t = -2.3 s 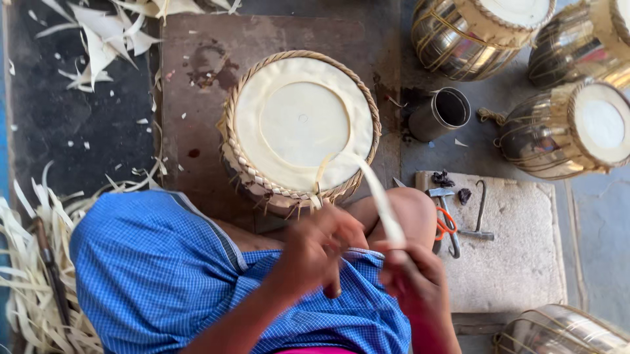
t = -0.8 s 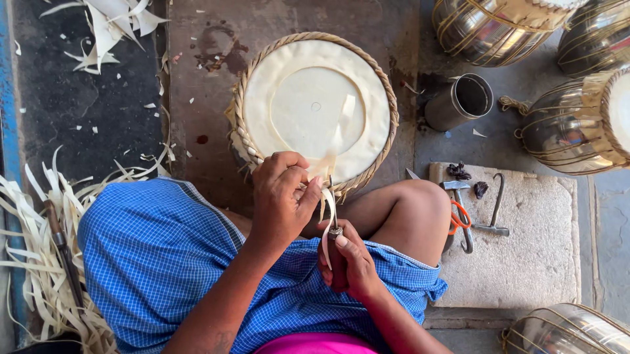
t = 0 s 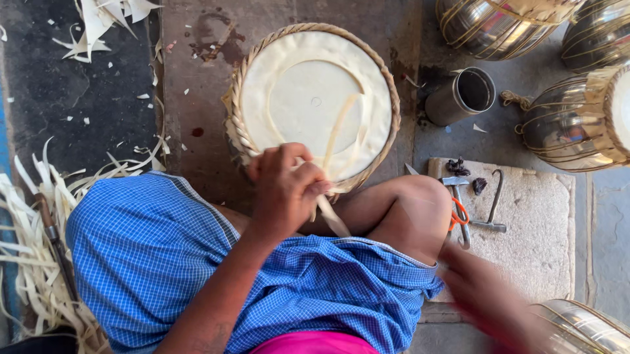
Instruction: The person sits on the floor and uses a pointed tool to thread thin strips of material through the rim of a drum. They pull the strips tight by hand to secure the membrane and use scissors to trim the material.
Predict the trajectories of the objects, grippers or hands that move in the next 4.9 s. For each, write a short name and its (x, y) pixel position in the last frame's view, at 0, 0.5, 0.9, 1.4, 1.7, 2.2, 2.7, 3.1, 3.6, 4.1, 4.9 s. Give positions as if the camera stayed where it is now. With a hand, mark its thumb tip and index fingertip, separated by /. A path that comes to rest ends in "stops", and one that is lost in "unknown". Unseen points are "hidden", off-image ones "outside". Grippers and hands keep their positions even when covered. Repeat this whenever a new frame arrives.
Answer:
metal drum with cream skin and braided rim: (313, 110) (313, 108) (314, 104) (316, 102) (316, 104) (316, 109) (315, 104) (316, 90) (320, 81) (316, 76) (308, 74)
awl with dark wooden handle: (349, 285) (358, 305) (358, 305) (358, 305) (358, 305) (358, 305) (344, 300) (396, 176) (388, 144) (376, 139) (351, 131)
long cream lacing strip: (335, 136) (333, 139) (379, 242) (351, 213) (348, 220) (357, 235) (369, 15) outside outside outside outside
left hand: (333, 186)/(320, 183) (310, 196)/(315, 180) (303, 195)/(311, 175) (314, 199)/(314, 181) (315, 195)/(311, 179) (316, 197)/(314, 188) (357, 100)/(329, 105) (345, 58)/(331, 65) (347, 57)/(337, 63) (343, 49)/(330, 58) (323, 44)/(313, 54)
right hand: (422, 263)/(400, 237) (341, 199)/(344, 179) (450, 243)/(441, 243) (376, 226)/(350, 242) (345, 228)/(338, 243) (329, 219)/(323, 218) (363, 325)/(354, 293) (405, 205)/(411, 174) (382, 168)/(394, 129) (367, 162)/(382, 128) (344, 151)/(349, 119)

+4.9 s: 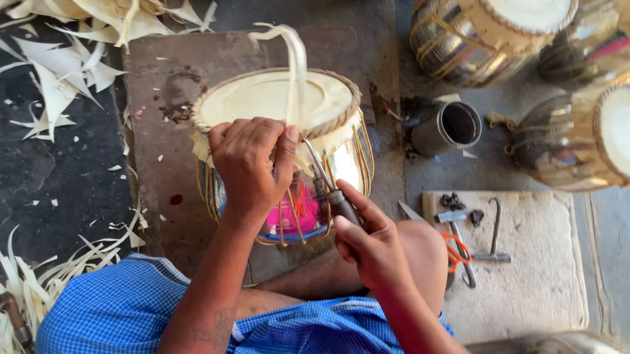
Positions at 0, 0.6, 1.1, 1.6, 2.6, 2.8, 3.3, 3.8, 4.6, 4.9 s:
metal drum with cream skin and braided rim: (283, 152) (287, 155) (303, 192) (306, 205) (297, 206) (297, 206) (297, 206) (297, 206) (295, 204) (299, 183)
awl with dark wooden handle: (337, 199) (326, 191) (336, 246) (345, 295) (345, 295) (345, 295) (345, 295) (345, 295) (345, 295) (348, 246)
long cream lacing strip: (296, 64) (310, 88) (328, 209) (328, 209) (314, 188) (315, 186) (318, 183) (320, 179) (317, 156) (302, 110)
left hand: (294, 126)/(286, 135) (300, 142)/(292, 144) (327, 240)/(328, 233) (330, 265)/(344, 248) (339, 266)/(330, 259) (332, 262)/(320, 261) (329, 267)/(318, 263) (329, 267)/(318, 263) (349, 261)/(332, 238) (342, 208)/(322, 164)
right hand: (332, 223)/(333, 183) (327, 217)/(339, 182) (323, 294)/(331, 254) (357, 287)/(346, 279) (366, 257)/(378, 223) (373, 251)/(382, 220) (374, 245)/(376, 224) (370, 248)/(370, 229) (361, 269)/(374, 264) (350, 280)/(330, 223)

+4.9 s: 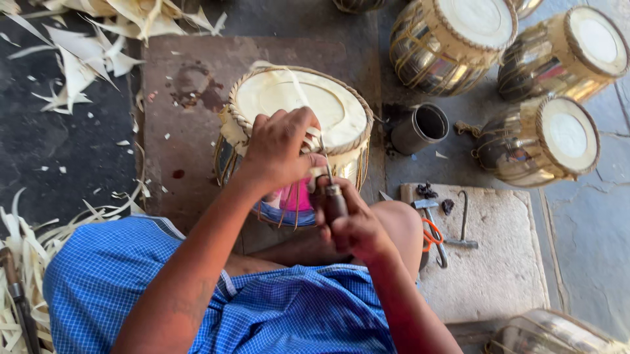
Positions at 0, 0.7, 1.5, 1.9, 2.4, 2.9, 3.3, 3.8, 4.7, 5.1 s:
metal drum with cream skin and braided rim: (295, 143) (327, 156) (309, 151) (304, 142) (294, 125) (295, 112) (294, 110) (288, 108) (294, 161) (294, 161)
awl with dark wooden handle: (334, 199) (359, 227) (348, 352) (348, 352) (376, 236) (355, 155) (342, 149) (336, 152) (330, 218) (328, 249)
long cream lacing strip: (299, 93) (331, 108) (313, 132) (306, 56) (306, 56) (306, 56) (306, 56) (306, 56) (344, 269) (389, 248)
left hand: (330, 163)/(316, 124) (368, 189)/(366, 163) (331, 201)/(326, 186) (322, 171)/(324, 156) (321, 116)/(311, 88) (339, 119)/(307, 90) (338, 112)/(307, 94) (324, 105)/(301, 92) (311, 219)/(317, 210) (320, 201)/(315, 196)
right hand: (335, 222)/(319, 181) (345, 241)/(366, 208) (327, 210)/(335, 210) (337, 293)/(353, 292) (377, 262)/(371, 239) (349, 183)/(355, 150) (337, 174)/(346, 145) (332, 169)/(336, 143) (331, 250)/(318, 252) (472, 324)/(453, 316)

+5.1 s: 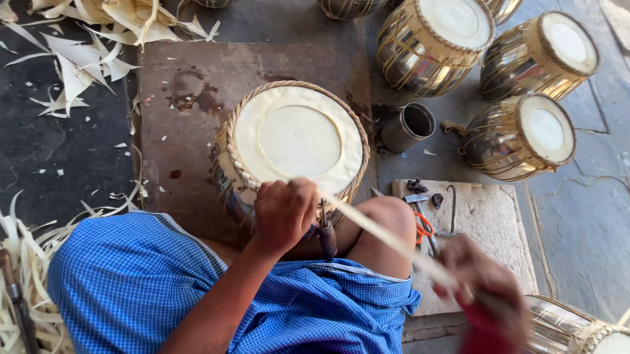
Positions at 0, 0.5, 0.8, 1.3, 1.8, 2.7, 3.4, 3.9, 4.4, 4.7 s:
metal drum with cream skin and braided rim: (292, 155) (293, 153) (294, 150) (295, 149) (291, 149) (292, 150) (295, 140) (315, 134) (296, 145) (301, 140)
awl with dark wooden handle: (328, 238) (328, 238) (328, 238) (328, 238) (328, 238) (328, 238) (332, 212) (356, 195) (341, 347) (341, 347)
long cream lacing strip: (384, 236) (312, 163) (307, 173) (291, 169) (305, 167) (302, 173) (306, 111) (380, 69) (319, 109) (318, 161)
left hand: (318, 193)/(313, 188) (323, 194)/(319, 186) (330, 210)/(330, 193) (330, 211)/(331, 197) (320, 209)/(312, 201) (320, 216)/(314, 206) (325, 158)/(310, 156) (355, 139)/(352, 131) (318, 169)/(320, 153) (314, 172)/(325, 166)
right hand: (462, 297)/(445, 292) (341, 213)/(336, 206) (337, 218)/(339, 212) (335, 223)/(330, 214) (341, 207)/(346, 207) (328, 213)/(329, 201) (321, 234)/(319, 197) (344, 219)/(353, 200) (346, 221)/(351, 220) (315, 231)/(324, 234)

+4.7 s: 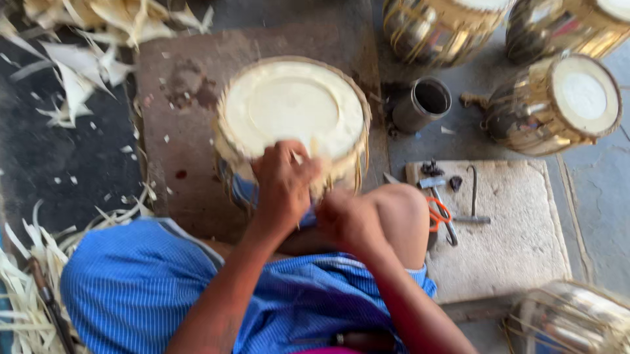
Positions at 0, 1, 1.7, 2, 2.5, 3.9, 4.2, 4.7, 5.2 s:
metal drum with cream skin and braided rim: (293, 134) (293, 130) (264, 163) (289, 145) (267, 152) (278, 146) (277, 144) (278, 147) (276, 142)
awl with dark wooden handle: (352, 340) (352, 340) hidden hidden hidden (339, 143) (214, 110) (256, 140) (284, 159)
long cream lacing strip: (317, 152) (351, 241) (343, 256) stops
left hand: (311, 167)/(322, 160) (316, 168)/(322, 157) (299, 233)/(300, 227) (292, 218)/(297, 208) (292, 231)/(293, 221) (278, 198)/(281, 180) (278, 199)/(277, 176) (270, 196)/(267, 177) (275, 182)/(273, 166)
right hand: (322, 225)/(330, 227) (346, 189)/(357, 193) (346, 334)/(341, 327) (354, 326)/(350, 319) (445, 224)/(437, 208) (361, 128)/(365, 115) (223, 85)/(232, 90) (301, 147)/(304, 175) (309, 231)/(319, 220)

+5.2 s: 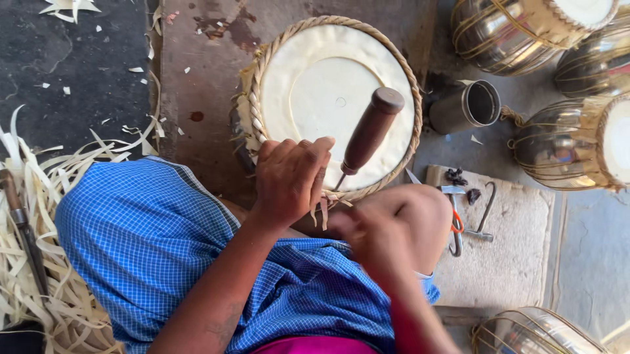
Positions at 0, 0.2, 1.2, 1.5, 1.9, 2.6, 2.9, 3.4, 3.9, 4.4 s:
awl with dark wooden handle: (368, 136) (368, 136) (368, 136) (368, 136) (368, 136) (351, 149) (348, 149) (348, 149) (358, 119) (336, 303)
long cream lacing strip: (325, 208) (325, 204) (346, 215) (295, 208) (311, 216) (360, 225) (360, 225) (359, 225) (312, 208) (312, 208)
left hand: (328, 157)/(332, 139) (325, 154)/(327, 137) (322, 194)/(324, 189) (293, 218)/(301, 213) (319, 223)/(318, 214) (305, 211)/(303, 206) (308, 212)/(306, 204) (318, 208)/(312, 204) (315, 199)/(309, 186) (325, 192)/(321, 188)
right hand: (339, 214)/(350, 205) (330, 223)/(332, 217) (297, 222)/(286, 224) (316, 226)/(310, 220) (324, 229)/(323, 215) (348, 77)/(345, 73) (351, 85)/(347, 85) (351, 91)/(347, 91) (346, 108)/(363, 79) (352, 319)/(321, 294)

